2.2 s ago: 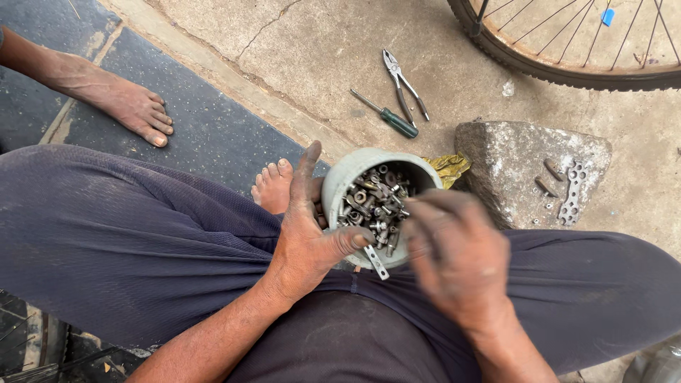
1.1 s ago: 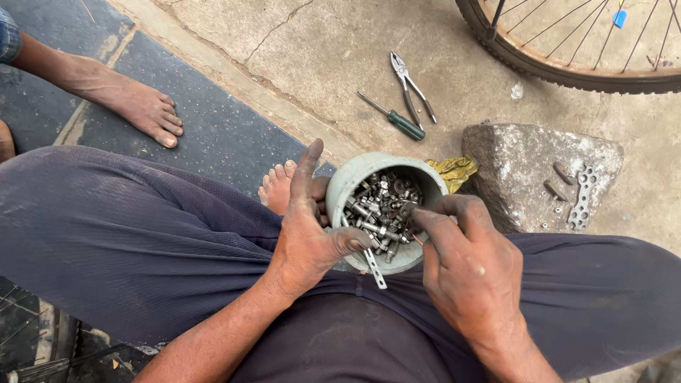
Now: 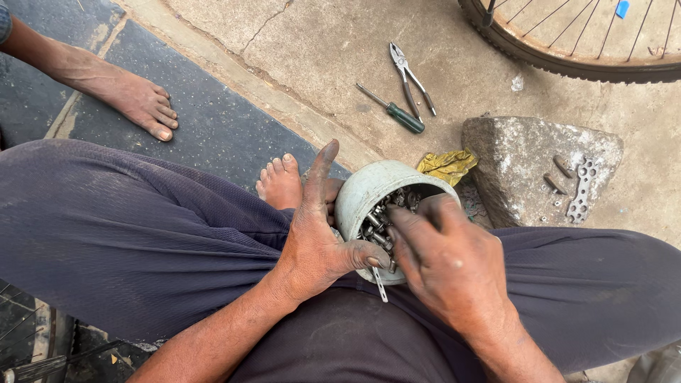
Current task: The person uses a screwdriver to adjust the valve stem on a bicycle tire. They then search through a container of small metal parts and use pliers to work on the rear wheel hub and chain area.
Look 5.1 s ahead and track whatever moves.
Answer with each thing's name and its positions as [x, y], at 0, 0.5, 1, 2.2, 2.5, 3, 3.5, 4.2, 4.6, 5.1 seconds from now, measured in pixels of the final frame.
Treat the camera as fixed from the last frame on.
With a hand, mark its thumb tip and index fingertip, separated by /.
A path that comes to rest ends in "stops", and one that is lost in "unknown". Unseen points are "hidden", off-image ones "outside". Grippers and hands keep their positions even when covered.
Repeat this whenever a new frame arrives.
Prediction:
pale green container of nuts and bolts: [392, 218] [391, 220] [391, 225] [388, 214] [386, 215] [380, 210] [383, 218] [382, 218] [376, 215] [377, 215]
flat perforated metal strip: [378, 280] [378, 280] [378, 284] [365, 263] [363, 264] [358, 257] [357, 264] [361, 269] [364, 257] [362, 257]
small open-ended spanner: hidden [507, 256] [494, 256] [498, 235] [484, 238] [483, 243] [470, 247] [472, 241] [505, 240] [464, 244]
long steel bolt: hidden hidden hidden [452, 201] [435, 206] [433, 204] [410, 206] stops
left hand: [380, 263]/[326, 146] [383, 262]/[328, 148] [386, 270]/[332, 151] [351, 234]/[318, 143] [349, 235]/[316, 145] [331, 209]/[337, 163] [333, 218]/[341, 164] [360, 236]/[324, 150] [355, 221]/[316, 149] [351, 219]/[317, 149]
right hand: [393, 238]/[394, 216] [406, 223]/[411, 200] [399, 231]/[408, 219] [466, 216]/[478, 202] [448, 221]/[463, 210] [439, 225]/[456, 217] [418, 227]/[434, 209] [379, 252]/[366, 221] [406, 243]/[404, 218] [365, 301]/[371, 254]

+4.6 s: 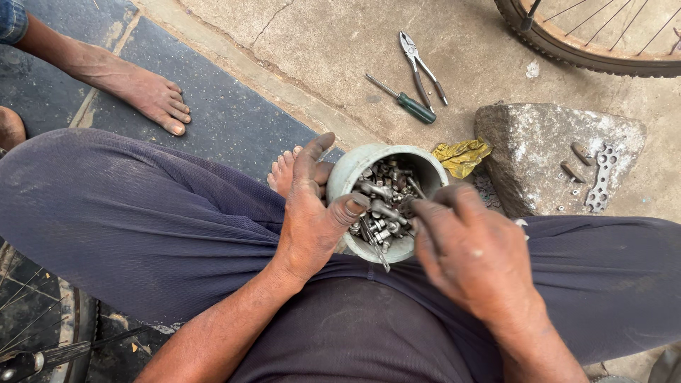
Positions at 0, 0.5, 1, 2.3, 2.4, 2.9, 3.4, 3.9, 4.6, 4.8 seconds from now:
pale green container of nuts and bolts: [387, 203] [388, 203] [389, 204] [394, 213] [395, 212] [402, 233] [394, 214] [398, 218] [398, 220] [393, 215]
flat perforated metal strip: [376, 246] [373, 246] hidden [432, 251] [434, 251] [436, 220] [395, 249] [419, 238] [454, 224] [423, 229]
small open-ended spanner: [521, 227] [478, 232] hidden hidden hidden hidden [500, 232] hidden hidden hidden
left hand: [366, 208]/[326, 139] [362, 206]/[327, 139] [352, 200]/[327, 142] [367, 205]/[352, 160] [366, 205]/[352, 161] [375, 214]/[372, 176] [357, 198]/[356, 164] [364, 203]/[362, 165] [366, 203]/[363, 172] [367, 206]/[357, 167]
right hand: [418, 232]/[416, 206] [377, 290]/[383, 244] [403, 254]/[407, 245] [444, 263]/[440, 246] [443, 265]/[440, 248] [446, 227]/[452, 220] [402, 256]/[421, 256] [430, 251]/[442, 249] [467, 228]/[478, 229] [442, 235]/[457, 234]

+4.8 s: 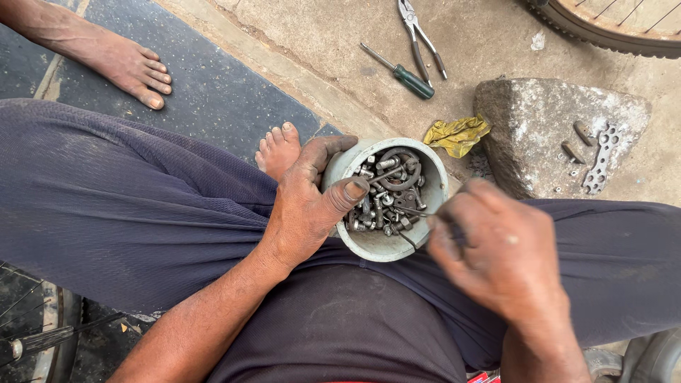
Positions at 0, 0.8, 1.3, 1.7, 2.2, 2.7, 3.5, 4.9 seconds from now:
flat perforated metal strip: [417, 213] [417, 213] [471, 203] [468, 201] [464, 198] [460, 195] [442, 190] hidden
small open-ended spanner: hidden [524, 220] [529, 225] [533, 230] hidden hidden hidden [469, 231]
left hand: [359, 190]/[350, 147] [352, 187]/[346, 140] [347, 190]/[346, 139] [345, 191]/[341, 138] [339, 189]/[339, 135] [339, 188]/[337, 134] [341, 192]/[342, 136] [377, 192]/[358, 136]
right hand: [437, 219]/[452, 219] [421, 231]/[436, 227] [482, 213]/[495, 217] [414, 219]/[432, 224] [462, 211]/[471, 218] [470, 205]/[481, 203] [444, 197]/[455, 200] [422, 214]/[428, 203]

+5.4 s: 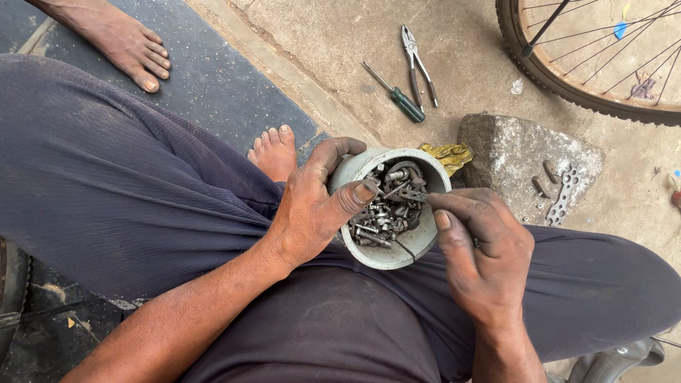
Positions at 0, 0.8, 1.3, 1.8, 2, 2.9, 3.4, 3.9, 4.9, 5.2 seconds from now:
pale green container of nuts and bolts: [390, 207] [379, 194] [386, 208] [378, 201] [378, 199] [374, 187] [376, 158] [370, 151] [377, 158] [363, 151]
flat perforated metal strip: [418, 197] [428, 200] [407, 203] [386, 205] [383, 197] [361, 204] [357, 176] [348, 161] hidden hidden
small open-ended spanner: hidden hidden [473, 268] [429, 254] hidden hidden hidden [381, 241] [376, 238] [375, 237]
left hand: [373, 191]/[358, 151] [343, 184]/[341, 144] [364, 206]/[353, 156] [341, 181]/[342, 145] [344, 183]/[340, 144] [337, 171]/[330, 136] [351, 186]/[322, 111] [351, 178]/[348, 121] [349, 184]/[300, 107] [348, 183]/[328, 124]
right hand: [437, 212]/[435, 197] [365, 275]/[358, 237] [364, 253]/[388, 188] [346, 269]/[346, 239] [376, 243]/[391, 213] [444, 213]/[449, 193] [395, 180]/[389, 175] [386, 175]/[387, 163] [371, 180]/[373, 146] [372, 169]/[376, 144]

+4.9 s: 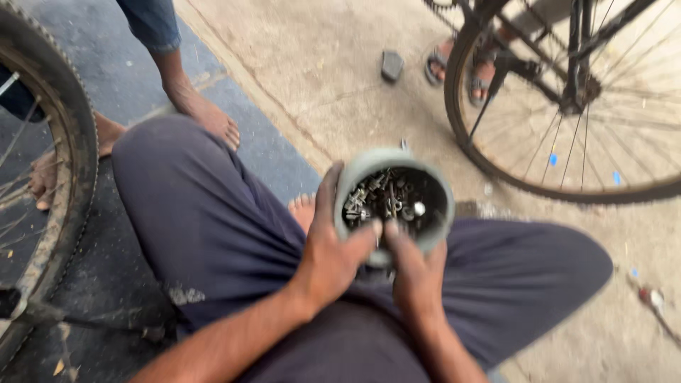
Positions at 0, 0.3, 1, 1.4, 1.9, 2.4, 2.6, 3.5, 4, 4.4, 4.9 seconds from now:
pale green container of nuts and bolts: [393, 205] [380, 206] [380, 220] [386, 212] [386, 211] [400, 230] [403, 231] [394, 221] stops
small open-ended spanner: [386, 287] [385, 285] [380, 291] [383, 286] hidden hidden hidden [452, 290] [436, 320] [441, 314] hidden
steel bolt with nut: hidden hidden hidden hidden hidden hidden hidden [494, 259] [471, 291] [475, 288] hidden
left hand: [372, 222]/[337, 167] [370, 223]/[355, 182] [365, 244]/[329, 177] [375, 246]/[326, 174] [376, 237]/[334, 171] [380, 258]/[352, 183] [381, 262]/[361, 183] [372, 236]/[354, 182] [367, 239]/[354, 184] [368, 239]/[356, 184] [379, 244]/[358, 178]
right hand: [388, 221]/[388, 199] [385, 221]/[387, 206] [384, 244]/[381, 217] [391, 234]/[387, 210] [422, 230]/[432, 210] [385, 243]/[391, 231] [390, 242]/[399, 231] [509, 265]/[496, 259] [482, 293]/[471, 287] [486, 295]/[479, 285] [414, 234]/[416, 224]

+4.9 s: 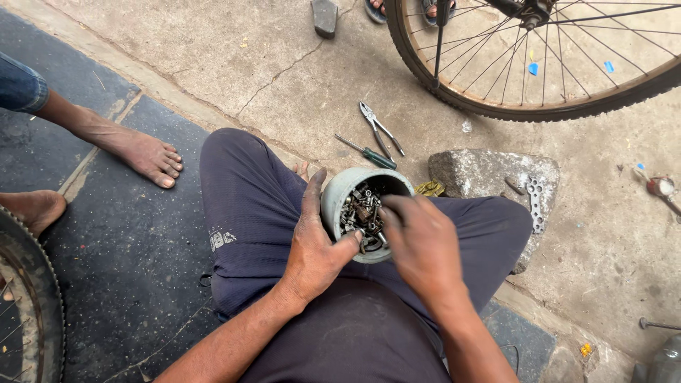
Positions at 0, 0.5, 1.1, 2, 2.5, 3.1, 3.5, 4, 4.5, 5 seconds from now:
pale green container of nuts and bolts: [367, 214] [372, 215] [373, 224] [365, 212] [351, 153] [330, 141] [336, 136] stops
small open-ended spanner: hidden hidden hidden [406, 273] [404, 266] [420, 283] [408, 262] [390, 258] [385, 275] hidden
steel bolt with nut: hidden hidden hidden [419, 212] [418, 207] [437, 231] [424, 208] [393, 211] [376, 222] [389, 220]
left hand: [356, 236]/[317, 171] [365, 236]/[324, 172] [370, 243]/[333, 175] [356, 229]/[320, 172] [341, 163]/[325, 143] [332, 144]/[310, 139] [418, 207]/[422, 191] [391, 210]/[395, 200] [379, 219]/[382, 212] [398, 206]/[383, 207]
right hand: [388, 216]/[389, 204] [385, 198]/[389, 191] [386, 213]/[394, 213] [431, 214]/[420, 216] [430, 212]/[418, 210] [447, 239]/[438, 233] [436, 215]/[426, 210] [407, 211]/[395, 216] [385, 223]/[374, 237] [387, 227]/[392, 218]

